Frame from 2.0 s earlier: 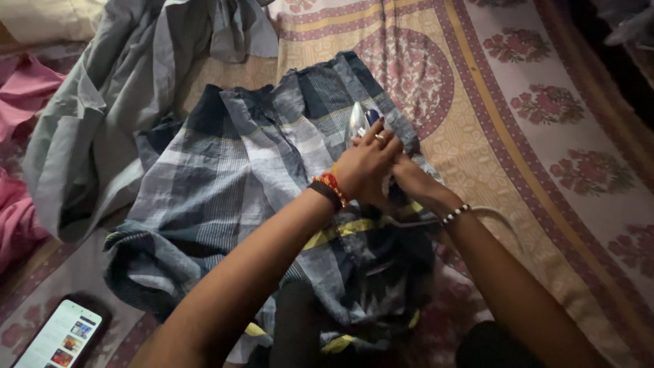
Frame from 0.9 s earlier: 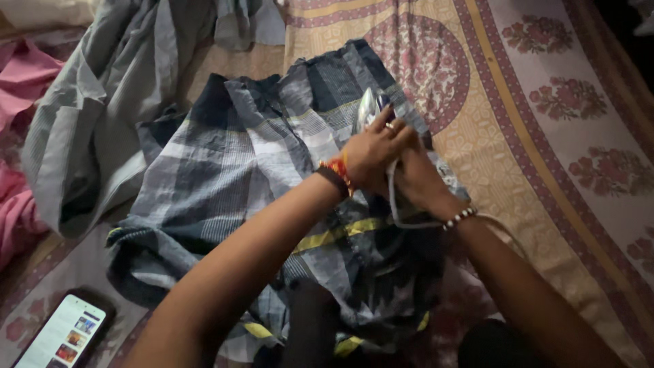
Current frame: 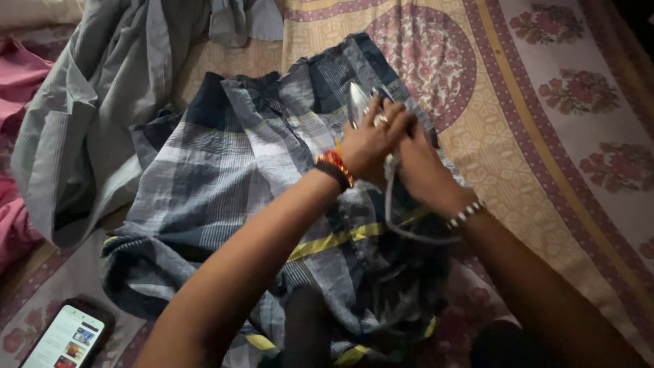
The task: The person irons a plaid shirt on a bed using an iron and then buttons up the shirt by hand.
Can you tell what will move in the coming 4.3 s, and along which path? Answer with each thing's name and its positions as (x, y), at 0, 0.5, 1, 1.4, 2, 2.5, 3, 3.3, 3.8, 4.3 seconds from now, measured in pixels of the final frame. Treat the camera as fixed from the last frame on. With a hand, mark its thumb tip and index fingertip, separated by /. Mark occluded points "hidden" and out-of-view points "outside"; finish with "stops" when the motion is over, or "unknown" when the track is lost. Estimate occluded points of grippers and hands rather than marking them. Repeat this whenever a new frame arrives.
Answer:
white and blue iron: (369, 114) (378, 151) (383, 146) (371, 112) (372, 169) (365, 117) (383, 172) (390, 176) (370, 124) (382, 178)
left hand: (385, 189)/(410, 116) (403, 222)/(419, 159) (392, 226)/(418, 157) (383, 185)/(398, 114) (391, 243)/(407, 198) (391, 169)/(400, 112) (406, 231)/(422, 183) (417, 232)/(432, 196) (401, 172)/(409, 131) (404, 235)/(423, 193)
right hand: (395, 156)/(390, 114) (414, 196)/(404, 174) (416, 198)/(413, 183) (399, 152)/(401, 135) (416, 223)/(414, 213) (403, 153)/(402, 145) (410, 225)/(417, 204) (421, 234)/(424, 212) (405, 169)/(401, 146) (408, 229)/(415, 210)

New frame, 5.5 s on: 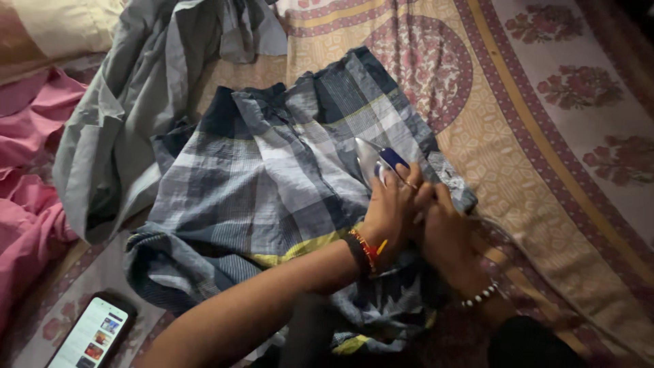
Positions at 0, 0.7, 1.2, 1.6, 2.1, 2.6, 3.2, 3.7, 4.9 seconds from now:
white and blue iron: (384, 170) (371, 113) (383, 162) (376, 139) (369, 119) (407, 192) (403, 114) (404, 180) (396, 170)
left hand: (422, 211)/(422, 173) (395, 155)/(406, 112) (402, 215)/(420, 167) (391, 178)/(413, 142) (380, 264)/(375, 230) (411, 301)/(414, 290) (418, 306)/(418, 273) (437, 287)/(430, 275) (471, 325)/(471, 308)
right hand: (410, 211)/(418, 195) (397, 153)/(402, 133) (403, 215)/(412, 187) (405, 188)/(406, 156) (396, 140)/(374, 91) (445, 229)/(415, 173) (427, 131)/(412, 80) (443, 209)/(413, 155) (434, 197)/(404, 148)

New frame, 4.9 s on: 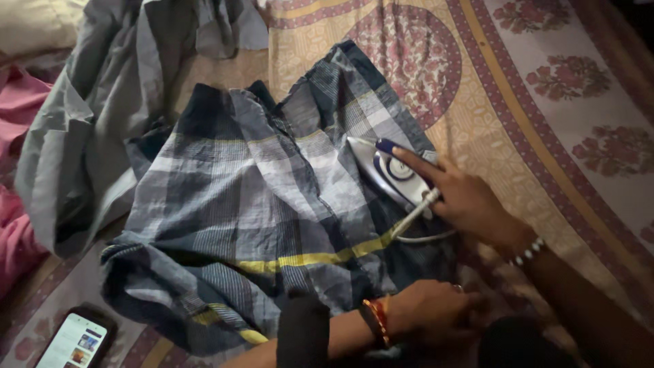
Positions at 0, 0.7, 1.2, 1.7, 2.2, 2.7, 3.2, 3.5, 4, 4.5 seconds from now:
white and blue iron: (394, 173) (380, 135) (381, 174) (385, 180) (356, 119) (364, 163) (348, 149) (334, 116) (349, 170) (316, 128)
blue plaid shirt with yellow stripes: (280, 213) (295, 217) (295, 214) (309, 217) (315, 216) stops
left hand: (476, 334)/(476, 315) (286, 141)/(274, 106) (212, 132)/(199, 129) (296, 169)/(285, 131) (318, 185)/(284, 127) (320, 184)/(280, 131) (320, 188)/(281, 136) (317, 188)/(278, 134) (313, 198)/(258, 131) (315, 201)/(258, 129)
right hand: (435, 201)/(402, 150) (404, 152)/(385, 103) (407, 198)/(388, 149) (401, 208)/(389, 168) (373, 139)/(364, 97) (390, 189)/(369, 143) (389, 170)/(351, 126) (367, 134)/(338, 90) (387, 182)/(355, 146) (358, 132)/(314, 105)

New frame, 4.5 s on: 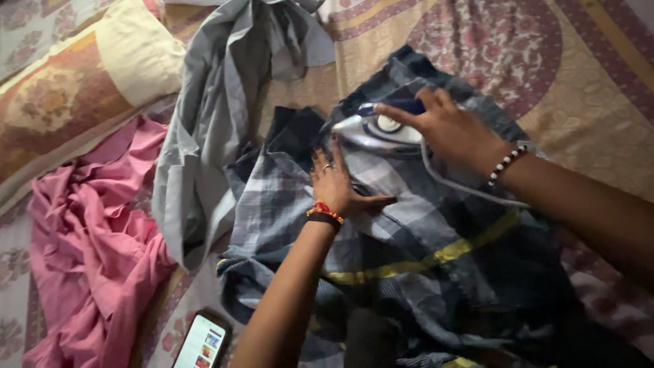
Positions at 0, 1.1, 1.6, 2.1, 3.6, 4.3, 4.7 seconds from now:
white and blue iron: (382, 130) (409, 130) (434, 112) (434, 179) (423, 99) (424, 179) (423, 99)
right hand: (430, 127)/(377, 106) (455, 133)/(414, 125) (462, 116)/(431, 92) (468, 205)/(437, 167) (446, 114)/(419, 73) (454, 190)/(422, 161) (449, 106)/(419, 70)

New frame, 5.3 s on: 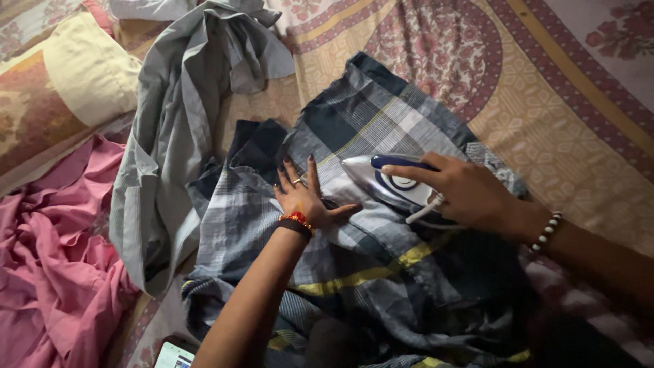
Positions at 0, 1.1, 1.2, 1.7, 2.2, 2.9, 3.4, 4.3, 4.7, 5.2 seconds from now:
white and blue iron: (393, 183) (417, 185) (415, 184) (373, 121) (412, 188) (420, 104) (443, 181) (406, 171) (383, 153) (358, 142)
left hand: (356, 212)/(306, 154) (354, 211)/(304, 155) (354, 210)/(304, 155) (354, 215)/(307, 158) (353, 219)/(308, 161) (353, 220)/(311, 163) (421, 219)/(419, 149) (457, 216)/(480, 178) (434, 203)/(450, 153) (406, 166)/(423, 122)
right hand: (418, 206)/(386, 166) (435, 224)/(409, 168) (442, 215)/(407, 168) (407, 123)/(363, 98) (445, 218)/(407, 175) (449, 114)/(417, 74) (474, 203)/(438, 162) (424, 191)/(402, 159) (405, 173)/(383, 139) (387, 155)/(364, 128)

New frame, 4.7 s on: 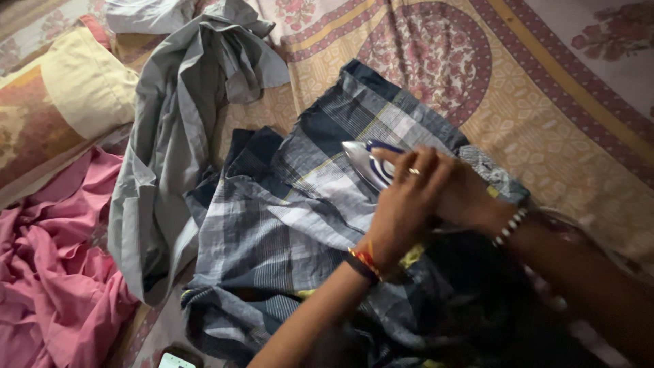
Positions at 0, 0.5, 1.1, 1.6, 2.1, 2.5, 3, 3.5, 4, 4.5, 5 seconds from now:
white and blue iron: (380, 166) (356, 154) (340, 181) (340, 147) (356, 182) (336, 143) (346, 172) (353, 159) (346, 132) (342, 183) (337, 147)
left hand: (432, 214)/(447, 164) (403, 178)/(419, 134) (386, 204)/(405, 157) (373, 174)/(383, 136) (396, 224)/(412, 179) (376, 167)/(388, 131) (388, 203)/(396, 162) (390, 205)/(402, 161) (376, 167)/(393, 120) (387, 213)/(403, 171) (372, 164)/(386, 135)
right hand: (403, 184)/(380, 151) (385, 167)/(361, 140) (366, 198)/(335, 170) (351, 166)/(330, 131) (367, 206)/(351, 171) (362, 161)/(343, 132) (371, 190)/(350, 162) (373, 188)/(353, 151) (371, 148)/(349, 121) (385, 211)/(372, 182) (372, 170)/(368, 160)

